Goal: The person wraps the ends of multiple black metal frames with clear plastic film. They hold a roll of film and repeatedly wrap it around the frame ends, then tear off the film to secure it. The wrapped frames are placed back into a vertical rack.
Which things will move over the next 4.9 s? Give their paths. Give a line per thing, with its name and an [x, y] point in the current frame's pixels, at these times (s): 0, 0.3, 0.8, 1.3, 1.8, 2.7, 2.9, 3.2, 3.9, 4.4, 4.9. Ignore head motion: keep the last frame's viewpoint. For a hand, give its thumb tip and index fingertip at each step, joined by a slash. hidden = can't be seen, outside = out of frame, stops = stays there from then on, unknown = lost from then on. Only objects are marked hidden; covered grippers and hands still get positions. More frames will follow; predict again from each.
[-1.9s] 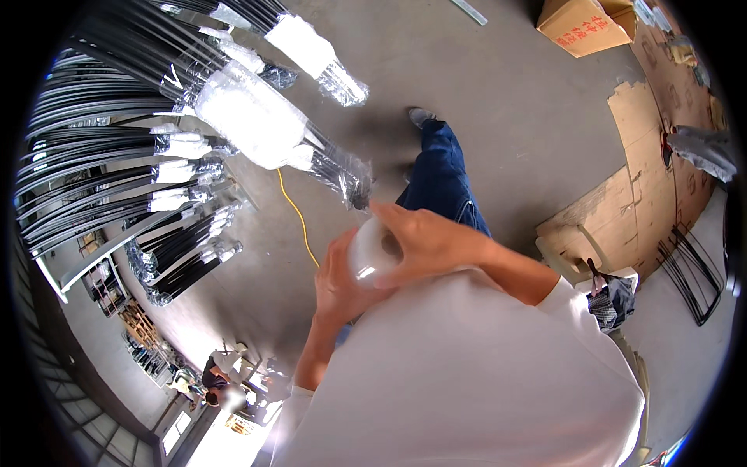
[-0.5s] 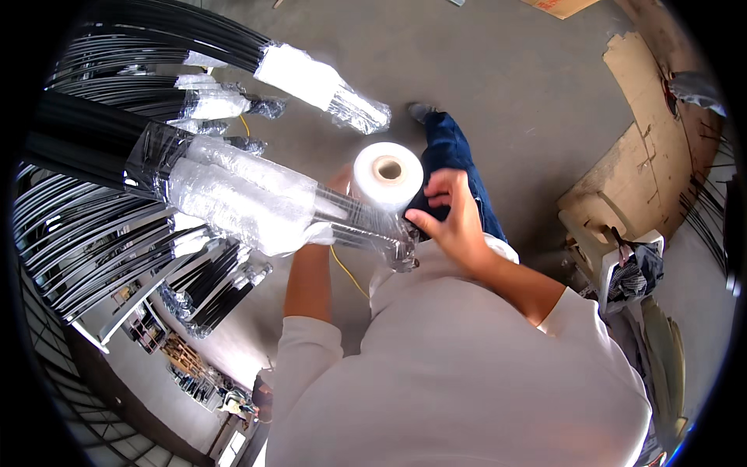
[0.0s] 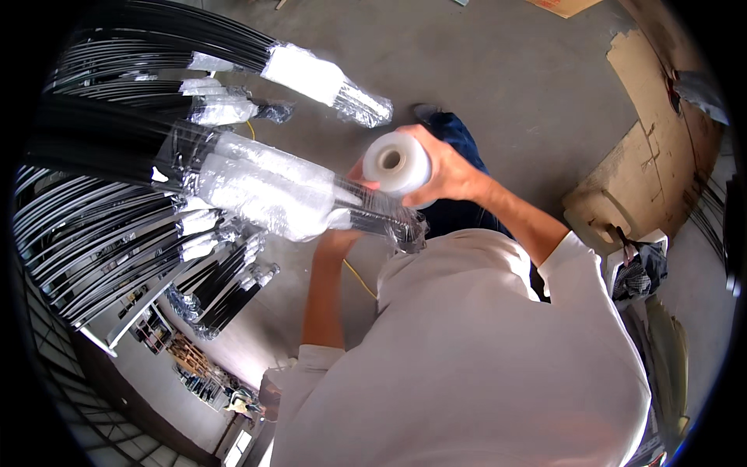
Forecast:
roll of clear plastic film: [397, 166] [457, 191] [404, 237] [373, 267] [349, 225] [337, 169] [349, 137] [412, 172] [491, 270] [526, 201] outside
bundle of black metal frames: [152, 152] [152, 152] [152, 152] [152, 152] [152, 152] [132, 146] [145, 159] [163, 149] [189, 117] [182, 81] [107, 62]
left hand: [376, 222]/[368, 175] [373, 231]/[376, 175] [445, 263]/[384, 233] [380, 287]/[362, 256] [364, 225]/[332, 218] [389, 198]/[333, 210] [375, 202]/[335, 204] [373, 208]/[335, 194] [384, 213]/[384, 170] [363, 165]/[356, 140] [338, 133]/[337, 129]
right hand: [410, 203]/[395, 138] [479, 214]/[433, 167] [419, 271]/[407, 211] [323, 208]/[324, 212] [338, 201]/[330, 204] [345, 185]/[338, 170] [349, 155]/[340, 127] [391, 143]/[377, 165] [452, 226]/[438, 247] [569, 159]/[476, 169] outside

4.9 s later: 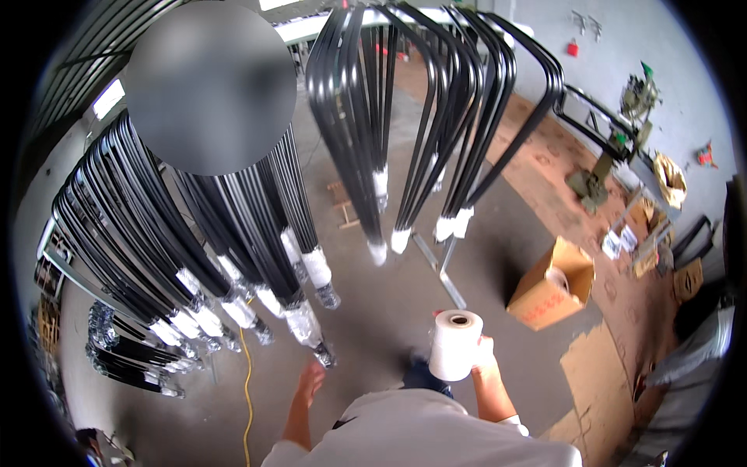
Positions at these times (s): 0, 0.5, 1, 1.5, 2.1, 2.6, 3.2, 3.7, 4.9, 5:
roll of clear plastic film: [455, 344] [451, 195] [437, 189] [422, 97] [429, 199] [414, 218] [414, 239] [448, 238] [437, 266] [439, 270]
bundle of black metal frames: [350, 152] [328, 150] [364, 149] [403, 186] [371, 164] [358, 139] [377, 192] [399, 215] stops
left hand: [321, 365]/[320, 360] [365, 215]/[344, 194] [381, 191]/[376, 187] [374, 109]/[376, 113] [365, 176]/[363, 176] [381, 262]/[372, 254] [383, 271]/[375, 274] [409, 279]/[404, 279] [401, 303]/[393, 287] [404, 307]/[396, 290]
right hand: [480, 338]/[443, 313] [477, 180]/[444, 158] [468, 184]/[433, 162] [442, 58]/[417, 50] [451, 182]/[426, 179] [425, 208]/[411, 206] [426, 220]/[411, 217] [465, 214]/[438, 214] [460, 252]/[433, 250] [462, 253]/[434, 251]

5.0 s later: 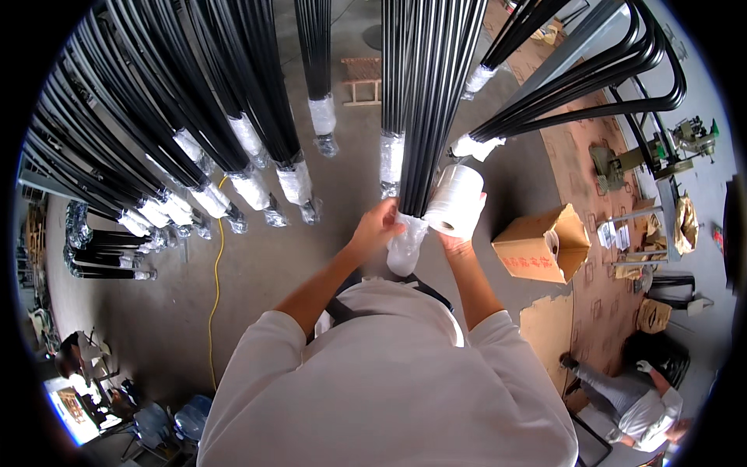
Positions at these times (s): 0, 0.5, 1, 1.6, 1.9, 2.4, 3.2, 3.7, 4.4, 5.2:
roll of clear plastic film: [454, 201] [457, 224] [466, 241] [449, 236] [451, 230] [449, 230] [405, 232] [411, 227] [439, 181] [428, 178]
bundle of black metal frames: [430, 123] [414, 119] [410, 104] [415, 68] [415, 68] [415, 68] [415, 68] [415, 68] [415, 68] [416, 94]
left hand: [402, 230]/[397, 207] [396, 216]/[397, 180] [400, 198]/[403, 163] [421, 232]/[424, 234] [423, 247]/[422, 233] [421, 248]/[428, 237] [388, 208]/[388, 204] [369, 199]/[374, 181] [359, 151]/[361, 151] [389, 180]/[392, 174]
right hand: [486, 193]/[455, 177] [488, 212]/[451, 194] [487, 225]/[446, 210] [454, 217]/[431, 212] [456, 218]/[431, 208] [460, 227]/[435, 217] [425, 225]/[420, 206] [403, 260]/[411, 204] [422, 188]/[456, 180] [422, 189]/[416, 155]

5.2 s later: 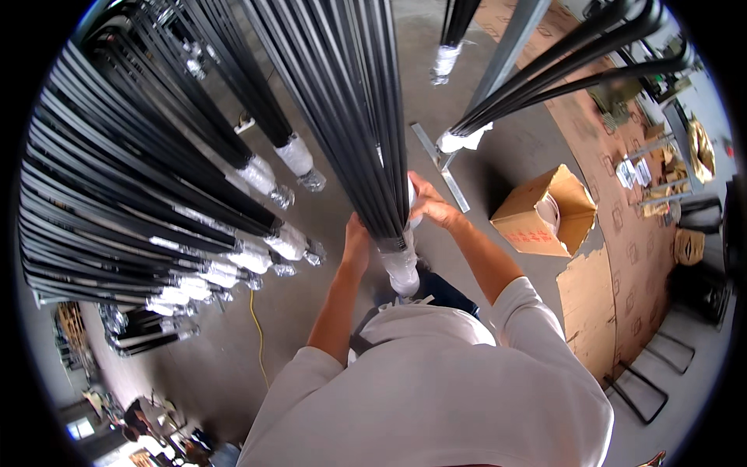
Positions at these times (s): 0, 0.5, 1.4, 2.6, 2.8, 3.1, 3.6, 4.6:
roll of clear plastic film: [413, 201] [406, 237] [389, 202] [397, 304] [419, 305] [428, 307] [466, 226] [353, 312]
bundle of black metal frames: [356, 140] [360, 173] [427, 100] [394, 179] [394, 179] [394, 179] [380, 188] [384, 184]
left hand: [374, 215]/[376, 205] [376, 226]/[393, 208] [383, 210]/[404, 201] [393, 325]/[386, 284] [420, 320]/[405, 282] [383, 254]/[375, 231] [413, 251]/[416, 223] [379, 335]/[354, 304]
right hand: [408, 217]/[394, 178] [409, 224]/[403, 194] [386, 259]/[378, 255] [371, 269]/[360, 253] [418, 331]/[446, 273] [417, 332]/[442, 272] [462, 229]/[460, 204] [366, 262]/[353, 268]

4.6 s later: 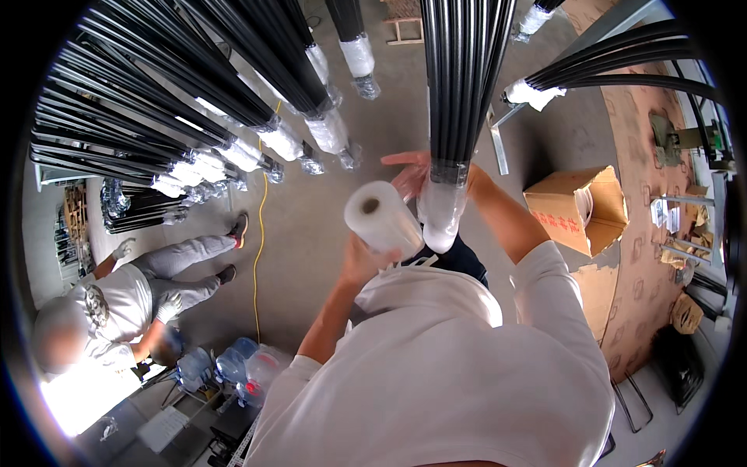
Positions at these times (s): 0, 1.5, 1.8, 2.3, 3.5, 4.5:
roll of clear plastic film: [383, 219] [370, 204] [376, 209] [406, 242] [512, 229] [382, 249]
bundle of black metal frames: [459, 93] [428, 102] [442, 100] [442, 100] [434, 45] [539, 138]
left hand: [405, 252]/[385, 211] [441, 201]/[431, 160] [396, 233]/[371, 205] [406, 276]/[388, 227] [421, 196]/[407, 163] [393, 268]/[368, 244]
right hand: [415, 168]/[398, 171] [397, 193]/[390, 175] [388, 190]/[375, 177] [464, 234]/[462, 225] [498, 236]/[512, 214] [414, 227]/[398, 223]

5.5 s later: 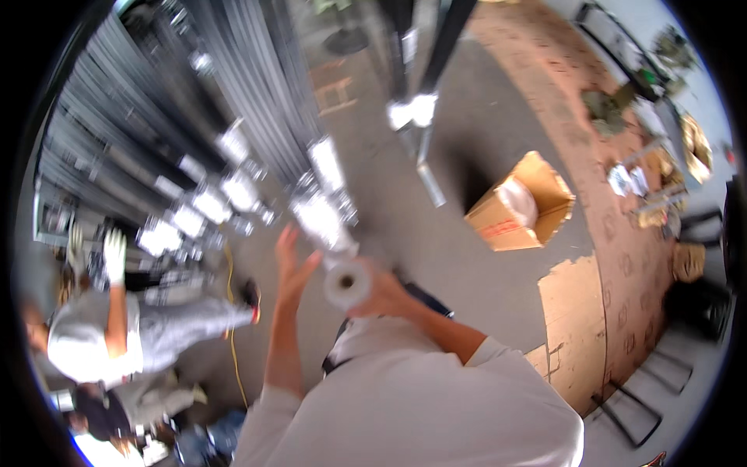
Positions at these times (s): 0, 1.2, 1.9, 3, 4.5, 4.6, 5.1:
roll of clear plastic film: [349, 284] [310, 285] [350, 283] [359, 250] [367, 355] [371, 361] [411, 295]
bundle of black metal frames: [274, 128] [274, 128] [274, 128] [274, 128] [274, 128] [274, 128] [292, 192]
left hand: [321, 260]/[295, 229] [324, 288]/[302, 275] [368, 306]/[346, 273] [358, 279]/[344, 261] [348, 368]/[345, 326] [340, 326]/[332, 289] [360, 313]/[359, 292]
right hand: [350, 314]/[348, 262] [323, 245]/[311, 251] [359, 314]/[357, 261] [353, 257]/[352, 242] [359, 371]/[371, 328] [365, 374]/[378, 333] [404, 290]/[397, 277]

